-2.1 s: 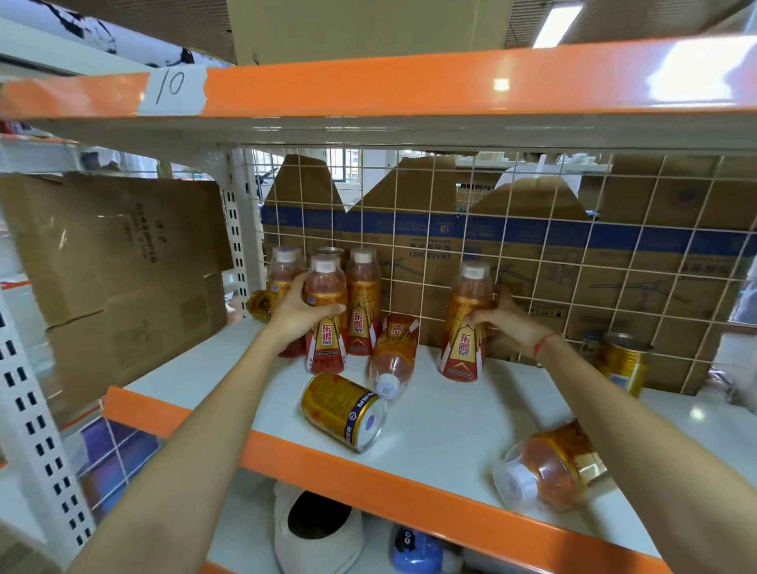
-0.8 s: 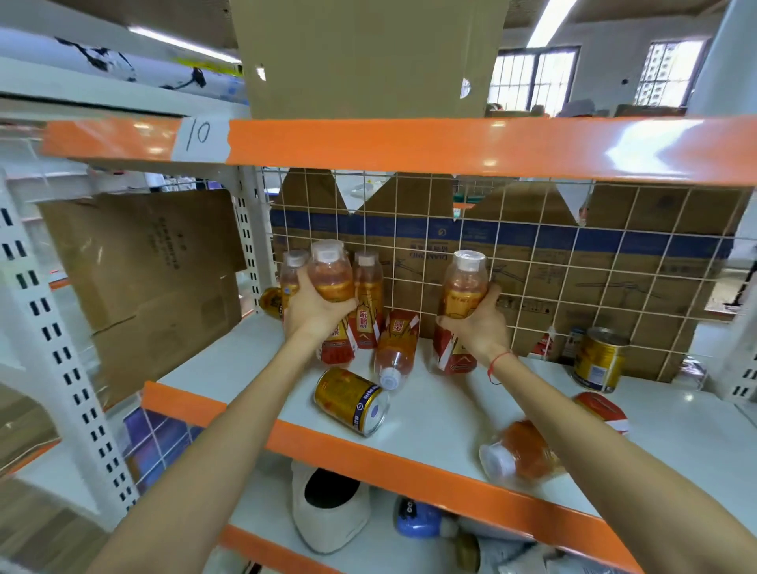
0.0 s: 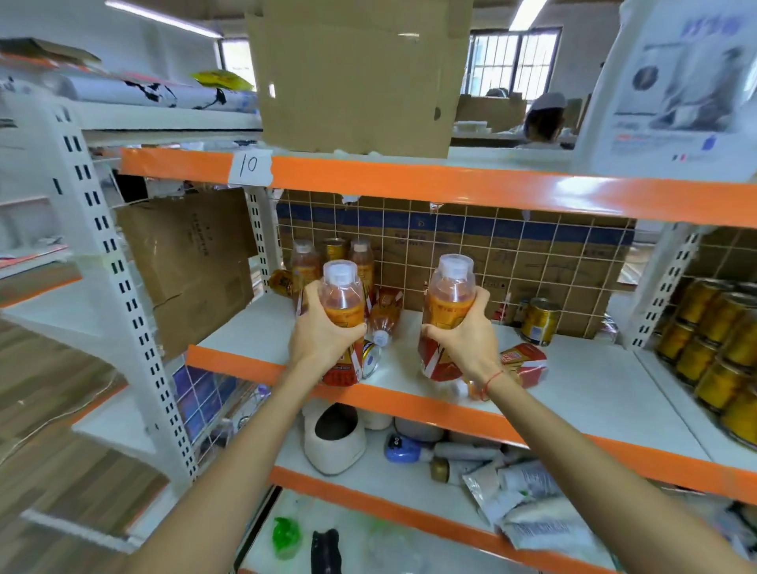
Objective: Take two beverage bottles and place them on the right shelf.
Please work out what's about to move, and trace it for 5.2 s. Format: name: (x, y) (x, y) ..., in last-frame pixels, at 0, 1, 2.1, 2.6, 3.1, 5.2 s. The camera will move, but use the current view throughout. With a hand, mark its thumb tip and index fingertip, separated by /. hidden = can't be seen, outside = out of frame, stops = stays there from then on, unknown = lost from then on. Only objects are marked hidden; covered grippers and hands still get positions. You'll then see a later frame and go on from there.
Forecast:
orange drink bottle with white cap: (343, 322) outside outside outside outside outside
orange drink bottle with white cap: (447, 317) outside outside outside outside outside
left hand: (368, 323)/(327, 282) outside outside outside outside outside
right hand: (424, 324)/(464, 291) outside outside outside outside outside

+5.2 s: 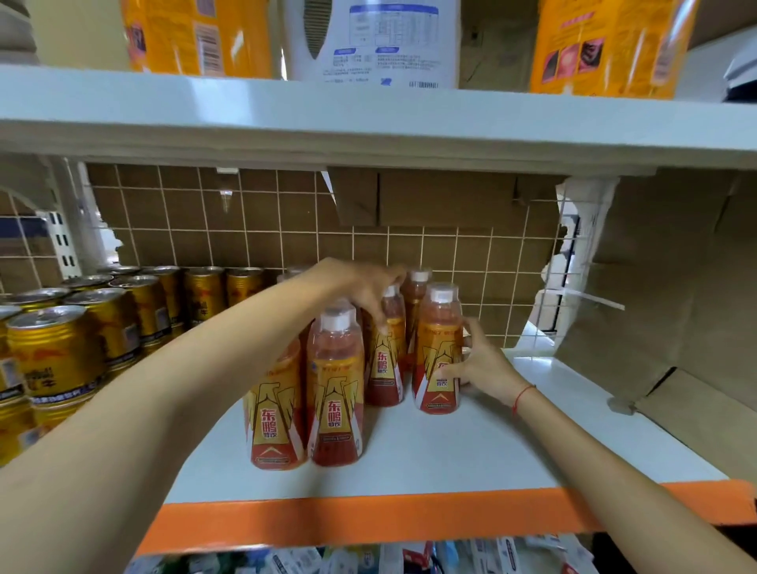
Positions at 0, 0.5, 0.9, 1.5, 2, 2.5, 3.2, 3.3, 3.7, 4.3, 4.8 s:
orange drink bottle with white cap: (386, 348) (385, 339) (385, 338) (384, 339) (385, 338) (382, 331) (382, 330) (382, 330) (382, 330) hidden hidden
orange drink bottle with white cap: (439, 350) (426, 340) (423, 336) (423, 337) (423, 336) (424, 332) (425, 331) (425, 331) (425, 331) hidden hidden
left hand: (384, 339)/(408, 284) (383, 326)/(401, 275) (383, 322)/(401, 273) (384, 324)/(398, 275) (385, 323)/(398, 274) (389, 302)/(389, 260) (336, 358)/(327, 316) (311, 381)/(304, 340) (25, 508)/(34, 456) unknown
right hand: (433, 373)/(448, 321) (419, 359)/(435, 313) (419, 356)/(433, 310) (416, 354)/(432, 310) (418, 355)/(433, 311) (429, 342)/(438, 293) (413, 370)/(416, 314) (401, 375)/(402, 319) (165, 460)/(186, 383) outside outside

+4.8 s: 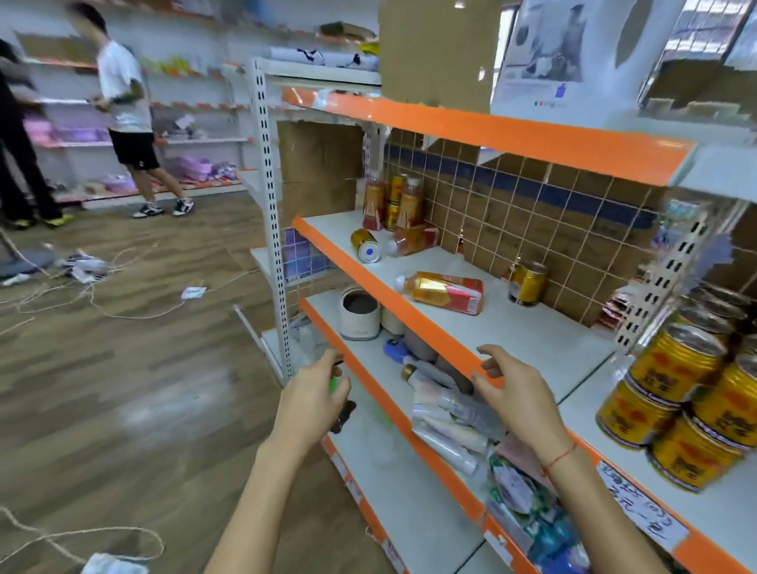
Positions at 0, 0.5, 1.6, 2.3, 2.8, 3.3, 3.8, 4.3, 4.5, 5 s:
orange drink bottle with white cap: (410, 204) (410, 204) (410, 204) (410, 204) (410, 204) (410, 204) (408, 209) (403, 212) (397, 213) (395, 215)
left hand: (346, 371)/(345, 349) (313, 306)/(316, 292) (328, 233)/(334, 221) (319, 211)/(325, 202) (334, 205)/(336, 196) (360, 206)/(360, 197) (377, 199)/(374, 181) (369, 199)/(369, 180) (361, 200)/(361, 181) (359, 198)/(360, 183)
right hand: (472, 370)/(475, 346) (418, 317)/(426, 302) (397, 246)/(404, 238) (372, 224)/(381, 222) (382, 228)/(389, 227) (395, 206)/(408, 211) (393, 199)/(401, 196) (391, 202)/(397, 197) (385, 203)/(391, 196) (375, 209)/(400, 197)

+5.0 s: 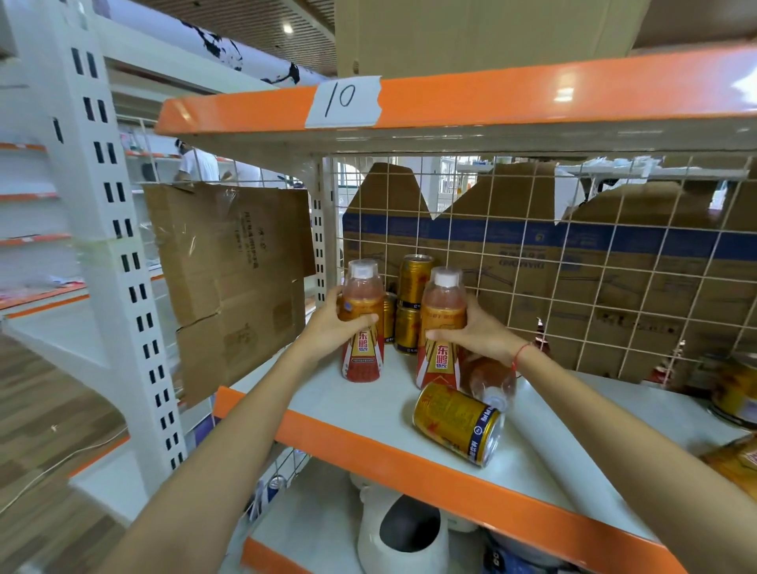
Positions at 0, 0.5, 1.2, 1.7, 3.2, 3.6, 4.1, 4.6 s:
orange drink bottle with white cap: (362, 321) (363, 321) (349, 308) (368, 316) hidden hidden hidden hidden
orange drink bottle with white cap: (442, 328) (441, 327) (444, 301) (488, 312) hidden hidden hidden hidden
left hand: (376, 315)/(353, 285) (386, 331)/(353, 293) (376, 318)/(333, 275) (400, 323)/(350, 275) unknown
right hand: (428, 332)/(448, 295) (416, 345)/(455, 309) (420, 316)/(460, 276) (467, 325)/(507, 282) unknown

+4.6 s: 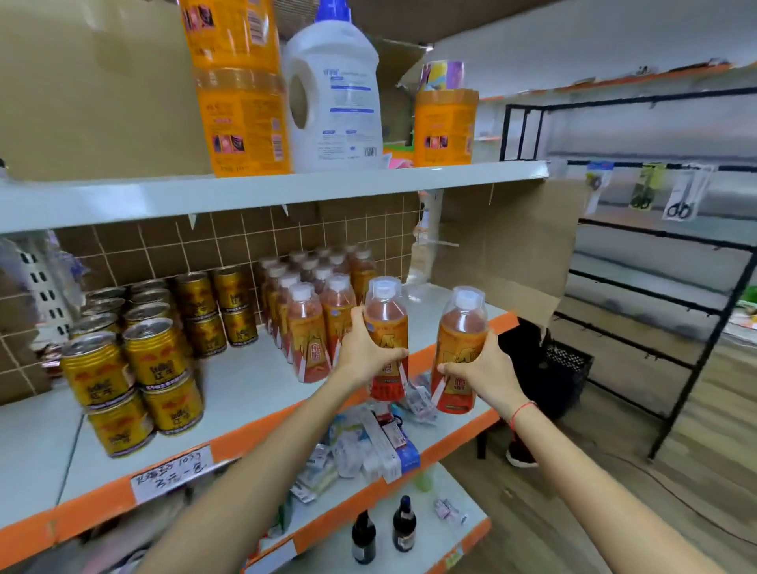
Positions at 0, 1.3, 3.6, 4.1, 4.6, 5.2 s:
orange drink bottle with white cap: (386, 338) (391, 299) hidden (362, 302) stops
orange drink bottle with white cap: (459, 349) (436, 286) (398, 294) (390, 292) stops
left hand: (410, 349)/(369, 307) (405, 306)/(369, 284) unknown
right hand: (435, 366)/(467, 334) (420, 302)/(429, 278) (391, 309)/(386, 282) (383, 305)/(379, 279) stops

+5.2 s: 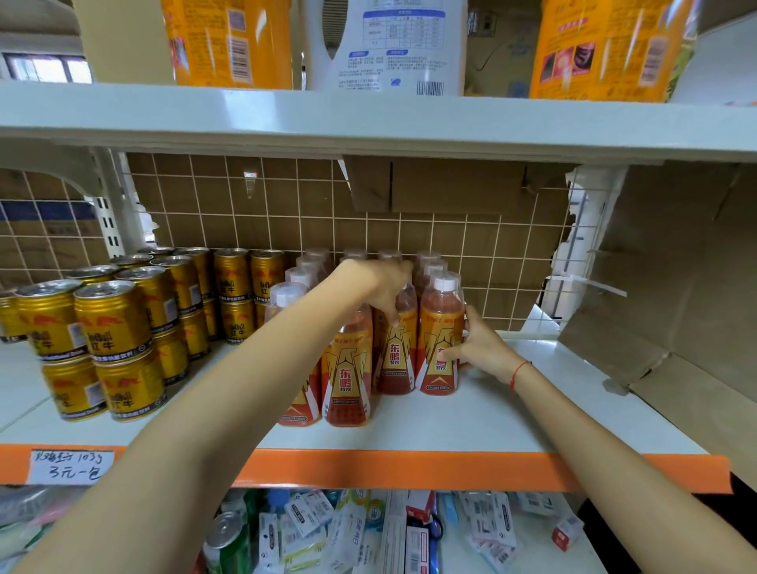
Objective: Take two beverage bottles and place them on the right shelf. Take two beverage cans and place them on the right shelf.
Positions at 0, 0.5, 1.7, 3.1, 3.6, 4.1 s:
orange drink bottle with white cap: (440, 334) (441, 324) (415, 321) hidden hidden hidden
left hand: (399, 320)/(409, 273) (409, 303)/(400, 262) outside outside outside outside
right hand: (434, 354)/(446, 311) (436, 314)/(447, 300) (82, 414)/(97, 338) outside outside outside

